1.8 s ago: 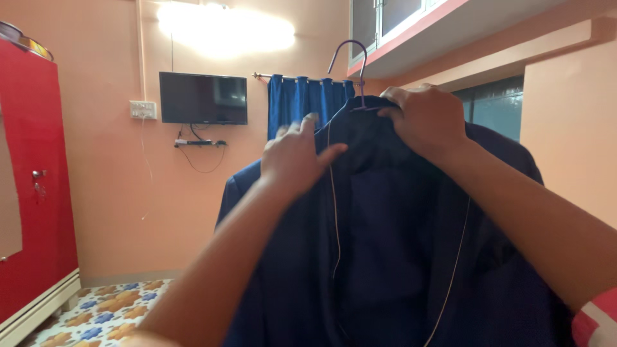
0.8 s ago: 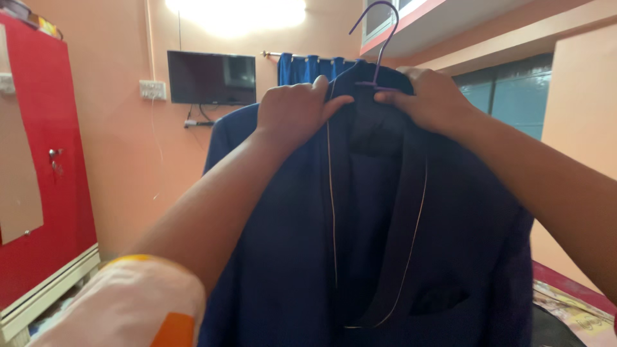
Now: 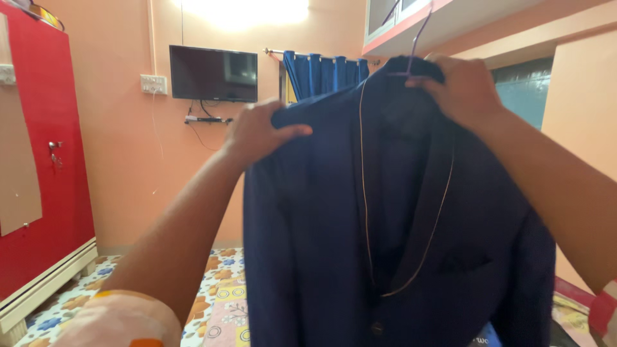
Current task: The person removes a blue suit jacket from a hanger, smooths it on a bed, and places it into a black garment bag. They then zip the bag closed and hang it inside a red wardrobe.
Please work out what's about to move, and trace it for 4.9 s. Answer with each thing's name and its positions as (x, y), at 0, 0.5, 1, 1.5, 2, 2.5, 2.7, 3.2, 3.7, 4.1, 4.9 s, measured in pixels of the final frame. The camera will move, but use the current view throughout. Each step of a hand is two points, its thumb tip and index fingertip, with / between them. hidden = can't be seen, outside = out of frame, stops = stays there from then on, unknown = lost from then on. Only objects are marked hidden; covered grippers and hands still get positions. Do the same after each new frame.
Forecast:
blue suit jacket on a hanger: (390, 231) (375, 239) (385, 236) (366, 248) (368, 240) (365, 262) (364, 263) (359, 254) (344, 243) (320, 252) (353, 282)
left hand: (311, 133)/(286, 111) (290, 90)/(247, 75) (386, 298)/(377, 268) (421, 198)/(364, 136) (377, 329)/(386, 278) (390, 218)/(387, 161) (357, 118)/(325, 93) (352, 88)/(325, 91) (336, 77)/(311, 74) (324, 107)/(301, 106) (314, 201)/(285, 191)
right hand: (408, 85)/(428, 73) (405, 52)/(419, 40) (390, 45)/(409, 36) (384, 77)/(400, 63) (386, 81)/(401, 62) (381, 86)/(395, 71) (383, 88)/(397, 77) (364, 135)/(379, 85) (363, 200)/(352, 153) (371, 179)/(379, 136) (389, 181)/(392, 170)

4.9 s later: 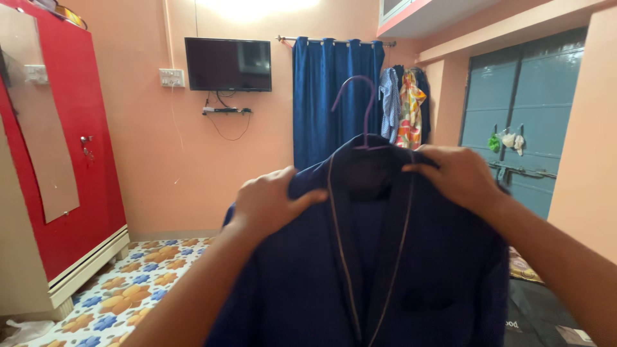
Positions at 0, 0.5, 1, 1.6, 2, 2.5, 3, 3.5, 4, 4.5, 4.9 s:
blue suit jacket on a hanger: (366, 280) (390, 261) (382, 284) outside outside outside outside stops
left hand: (322, 195)/(290, 184) (314, 196)/(275, 188) (322, 208)/(301, 200) outside outside outside outside/(305, 340) outside/(314, 342) outside outside outside
right hand: (406, 170)/(409, 157) (444, 154)/(451, 143) (402, 195)/(410, 187) outside outside outside (349, 334)/(356, 315) outside/(318, 337) outside/(370, 342) outside outside

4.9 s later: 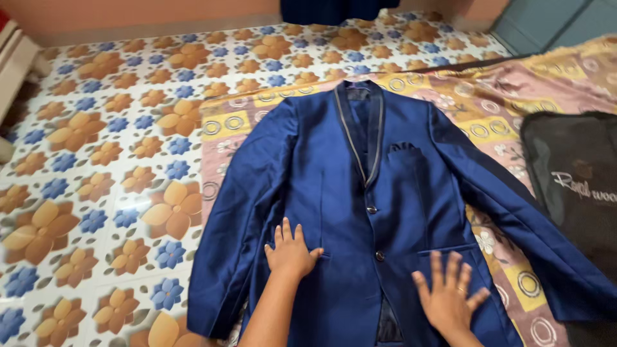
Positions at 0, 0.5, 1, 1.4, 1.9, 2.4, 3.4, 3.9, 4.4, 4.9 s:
blue suit jacket on a hanger: (370, 210) (370, 210) (370, 210) (369, 211) (369, 218) (369, 214) (345, 216) (355, 217) (332, 219) (333, 222)
left hand: (323, 252)/(297, 225) (304, 224)/(277, 212) (313, 216)/(287, 201) (211, 202)/(210, 205) (180, 281)/(186, 273) (178, 281)/(191, 281) (150, 288)/(144, 280) (200, 293)/(193, 292) (139, 317)/(169, 314) (129, 318)/(152, 314)
right hand: (414, 278)/(434, 250) (277, 272)/(287, 235) (262, 285)/(269, 250) (257, 344)/(253, 299) (210, 301)/(216, 253) (219, 298)/(215, 291) (179, 344)/(162, 326) (230, 196)/(236, 162) (228, 194)/(232, 162) outside/(128, 327)

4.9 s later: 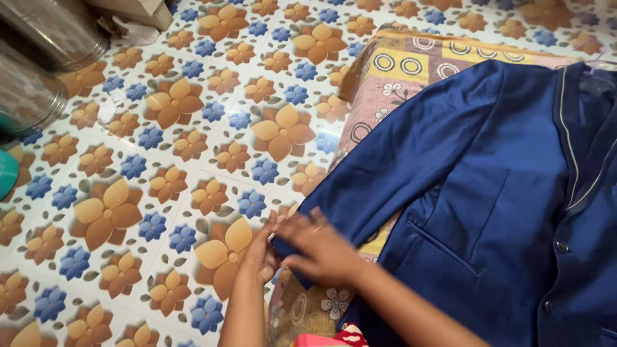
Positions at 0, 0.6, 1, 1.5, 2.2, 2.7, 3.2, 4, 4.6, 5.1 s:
blue suit jacket on a hanger: (540, 231) (564, 247) outside (564, 240) outside outside outside outside outside outside
left hand: (273, 215)/(286, 220) (300, 236)/(296, 224) (342, 190)/(335, 178) outside outside outside outside outside outside outside
right hand: (288, 262)/(282, 225) (310, 276)/(323, 217) (437, 271)/(450, 229) outside outside outside outside outside outside outside

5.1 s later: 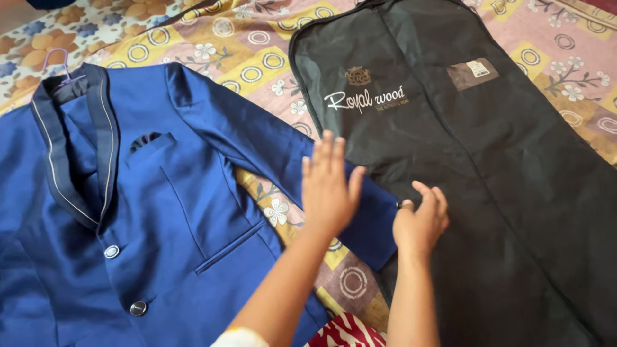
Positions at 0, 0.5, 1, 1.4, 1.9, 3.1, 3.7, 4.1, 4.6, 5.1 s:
blue suit jacket on a hanger: (121, 246) (112, 247) (114, 251) (110, 254) (63, 267) stops
left hand: (361, 175)/(337, 146) (371, 228)/(352, 190) (370, 227)/(352, 189) (369, 233)/(350, 192) (252, 260)/(240, 236) (323, 307)/(377, 252) outside unknown
right hand: (407, 202)/(418, 183) (388, 203)/(407, 188) (386, 204)/(397, 202) (383, 209)/(396, 195) (397, 211)/(428, 208) outside unknown

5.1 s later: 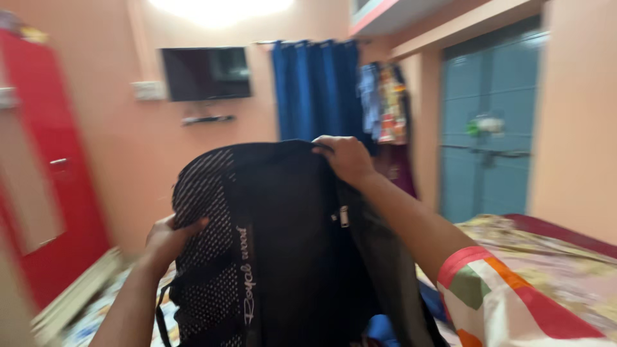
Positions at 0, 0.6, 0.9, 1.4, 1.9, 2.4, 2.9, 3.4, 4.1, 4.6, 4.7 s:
black garment bag: (294, 255) (184, 281) (162, 298) outside outside outside outside (10, 217) (129, 220) (197, 217) (207, 218)
left hand: (206, 225)/(199, 219) (17, 212)/outside outside outside outside outside outside (5, 208)/outside (151, 201)/(157, 201) (205, 206)/(208, 207) (211, 210)/(216, 210)
right hand: (314, 148)/(315, 142) (233, 159)/(238, 153) (203, 172)/(210, 152) outside outside outside outside (57, 194)/(52, 189) (173, 207)/(174, 208) (226, 208)/(228, 208) (235, 211)/(237, 212)

